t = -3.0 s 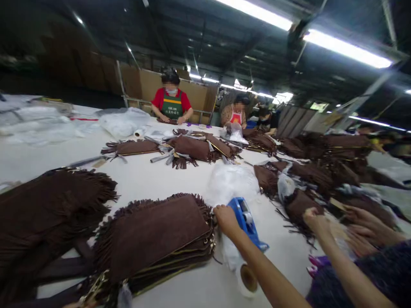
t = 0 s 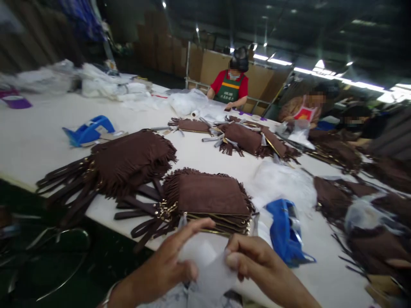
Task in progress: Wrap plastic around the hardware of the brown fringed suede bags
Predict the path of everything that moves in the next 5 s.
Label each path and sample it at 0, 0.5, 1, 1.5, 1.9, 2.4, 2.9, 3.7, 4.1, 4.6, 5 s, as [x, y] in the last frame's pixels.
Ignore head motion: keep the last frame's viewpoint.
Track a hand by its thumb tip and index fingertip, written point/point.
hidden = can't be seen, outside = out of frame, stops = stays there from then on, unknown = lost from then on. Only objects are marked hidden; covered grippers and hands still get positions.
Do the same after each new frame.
clear plastic sleeve: [209, 261] [167, 255] [145, 277] [133, 290] [131, 282] [113, 281] [98, 296] [109, 283] [98, 297] [125, 262] [131, 258]
left hand: [197, 270]/[203, 238] [163, 267]/[159, 279] [131, 307]/outside outside [131, 283]/[131, 282] [110, 279]/[116, 284] [105, 282]/[104, 288] [116, 281]/[112, 278] [112, 276]/[112, 275] [128, 261]/[127, 257] [130, 256]/[129, 259]
right hand: [229, 259]/[230, 272] [183, 248]/[182, 254] [162, 254]/[167, 261] [152, 259]/[161, 269] [139, 268]/[146, 278] [144, 241]/[149, 245] [138, 243]/[141, 247] [141, 238]/[145, 247] [143, 240]/[143, 248] [140, 249]/[142, 250] [146, 249]/[148, 250]

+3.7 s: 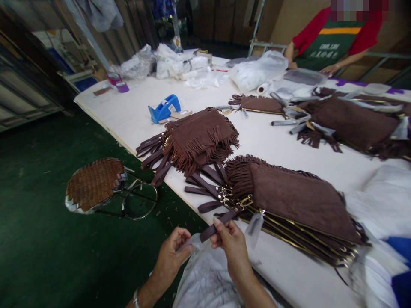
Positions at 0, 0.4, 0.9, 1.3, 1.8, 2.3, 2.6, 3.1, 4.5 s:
clear plastic sleeve: [189, 244] [184, 252] [203, 234] [207, 233] [203, 236] [194, 238] [190, 243] [196, 242] [215, 229]
left hand: [194, 245]/[190, 240] [193, 241]/[190, 238] [205, 234]/[203, 230] [207, 231]/[206, 233] [202, 230]/[199, 231] [195, 231]/[194, 234] [191, 235]/[192, 238] [194, 237]/[194, 241] [217, 227]/[215, 228]
right hand: [216, 219]/[216, 227] [218, 222]/[216, 228] [218, 230]/[216, 229] [221, 231]/[220, 231] [225, 227]/[220, 235] [217, 236]/[218, 233] [215, 226]/[216, 225] [216, 224]/[216, 223] [229, 212]/[228, 220]

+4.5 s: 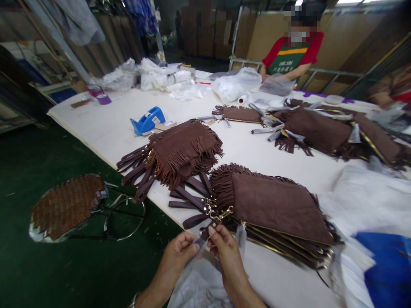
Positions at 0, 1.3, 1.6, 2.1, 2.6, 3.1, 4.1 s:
brown fringed suede bag: [270, 205] [275, 202] [276, 202] [277, 204] [277, 204] [278, 206] [278, 210]
clear plastic sleeve: [198, 247] [218, 224] [220, 224] [225, 221] [225, 220] [220, 224] [220, 226]
left hand: [199, 245]/[199, 245] [222, 221]/[220, 220] [224, 218]/[222, 217] [230, 214]/[228, 216] [229, 213]/[229, 212] [222, 213]/[222, 205] [225, 220]/[221, 219]
right hand: [211, 227]/[211, 235] [231, 225]/[223, 218] [217, 236]/[214, 224] [216, 230]/[211, 223] [222, 228]/[214, 233] [228, 222]/[217, 222] [228, 224]/[226, 225]

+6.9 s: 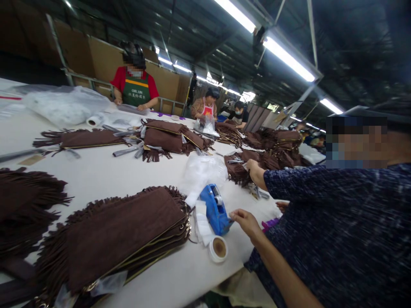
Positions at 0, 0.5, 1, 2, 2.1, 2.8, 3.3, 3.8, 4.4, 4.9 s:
brown fringed suede bag: hidden hidden [116, 234] [112, 237] [111, 237] [114, 236] [112, 237] [112, 237] [114, 236] [124, 230]
piece of clear tape: [230, 217] [231, 228] [200, 246] outside outside outside outside outside outside hidden
right hand: [231, 214]/[231, 218] [233, 228]/[235, 235] unknown

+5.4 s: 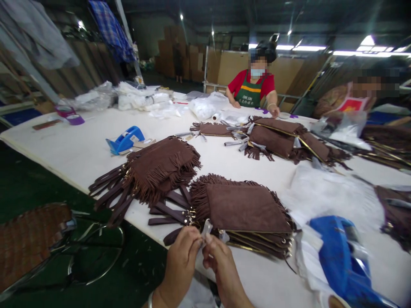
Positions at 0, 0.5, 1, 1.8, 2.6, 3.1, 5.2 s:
brown fringed suede bag: [243, 207] [243, 208] [242, 207] [244, 208] [226, 211] [232, 205] [271, 139]
clear plastic sleeve: [204, 238] [204, 236] [196, 258] [198, 252] [197, 231] [196, 237] [233, 144]
right hand: [208, 237]/[202, 246] [206, 232]/[203, 249] [208, 234]/[201, 243] [207, 236]/[202, 238] [342, 245]/[318, 253] [229, 244]/[214, 241] [355, 193]/[345, 192]

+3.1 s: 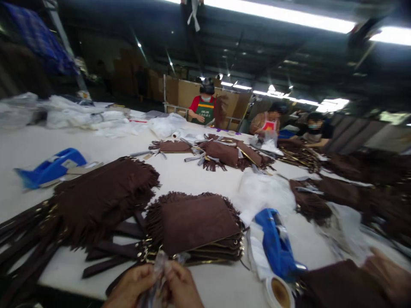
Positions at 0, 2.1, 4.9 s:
brown fringed suede bag: [196, 222] [220, 154] [220, 154]
clear plastic sleeve: [157, 275] [191, 161] [191, 161]
left hand: [160, 276]/[158, 285] [152, 267]/[154, 271] unknown
right hand: [174, 268]/[163, 271] [264, 190]/[261, 190] [269, 257]/[265, 250]

